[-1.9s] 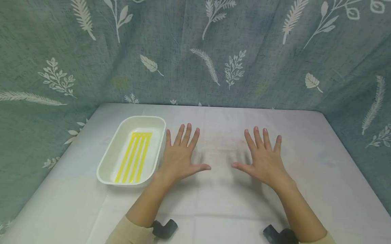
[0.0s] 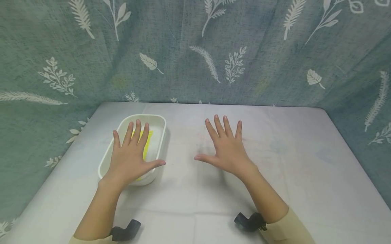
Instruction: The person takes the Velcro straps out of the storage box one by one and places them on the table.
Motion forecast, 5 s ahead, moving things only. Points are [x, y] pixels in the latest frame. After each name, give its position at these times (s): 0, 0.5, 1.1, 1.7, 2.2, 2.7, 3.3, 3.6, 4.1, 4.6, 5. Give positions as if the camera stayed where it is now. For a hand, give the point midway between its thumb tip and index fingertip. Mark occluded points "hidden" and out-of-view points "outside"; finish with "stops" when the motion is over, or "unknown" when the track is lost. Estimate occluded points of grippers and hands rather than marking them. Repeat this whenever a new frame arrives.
white plastic storage box: [134, 149] [134, 149] [134, 149] [134, 149] [133, 149] [136, 149] [143, 149] [146, 150] [153, 150] [159, 150] [164, 151]
left hand: [149, 142] [128, 146] [106, 145] [103, 146] [105, 149] [107, 150] [115, 150] [118, 151] [125, 151] [132, 151] [136, 151]

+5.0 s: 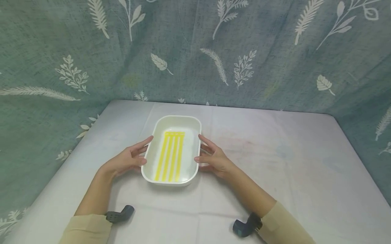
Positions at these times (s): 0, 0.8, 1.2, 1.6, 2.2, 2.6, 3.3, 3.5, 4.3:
white plastic storage box: [172, 150] [183, 150] [190, 151] [198, 151] [208, 152] [214, 154] [220, 156] [219, 156] [227, 157]
left hand: [144, 149] [155, 149] [162, 149] [170, 150] [178, 150] [184, 151] [189, 154] [189, 154] [196, 154]
right hand: [190, 147] [201, 148] [207, 149] [215, 150] [225, 151] [230, 153] [236, 154] [236, 154] [243, 154]

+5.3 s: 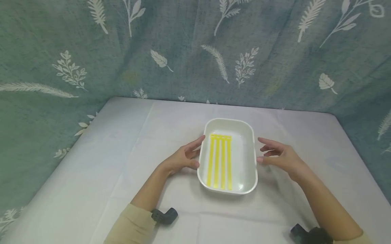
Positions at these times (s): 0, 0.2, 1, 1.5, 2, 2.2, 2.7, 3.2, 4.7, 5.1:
yellow Velcro strap: [210, 160] [210, 160] [210, 160] [210, 160] [210, 160] [210, 160] [210, 160] [210, 160] [212, 151] [217, 145]
right hand: [251, 148] [254, 141] [238, 115] [219, 115] [206, 129] [204, 132] [205, 138] [205, 141] [202, 130] [202, 123]

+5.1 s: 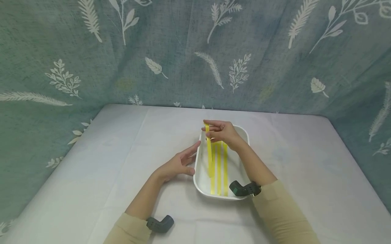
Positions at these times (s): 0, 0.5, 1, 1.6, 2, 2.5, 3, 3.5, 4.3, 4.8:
yellow Velcro strap: [210, 151] [210, 148] [212, 141] [220, 134] [229, 132] [243, 130] [257, 130] [265, 138] [263, 153] [260, 156]
right hand: [198, 128] [199, 126] [202, 124] [211, 119] [221, 115] [236, 114] [249, 115] [256, 123] [254, 140] [251, 143]

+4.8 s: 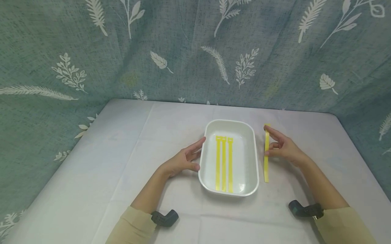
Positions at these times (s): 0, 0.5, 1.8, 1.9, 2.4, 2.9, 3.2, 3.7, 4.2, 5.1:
right hand: [257, 140] [255, 143] [254, 143] [253, 141] [252, 129] [235, 124] [223, 130] [215, 137] [210, 141] [206, 140]

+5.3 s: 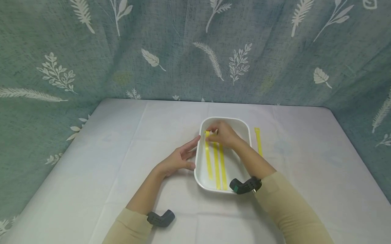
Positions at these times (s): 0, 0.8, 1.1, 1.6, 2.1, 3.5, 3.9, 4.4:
yellow Velcro strap: [208, 155] [208, 144] [209, 145] [211, 138] [214, 133] [245, 132] [258, 135] [268, 141]
right hand: [199, 135] [199, 121] [198, 122] [200, 121] [205, 116] [236, 116] [249, 119] [259, 125]

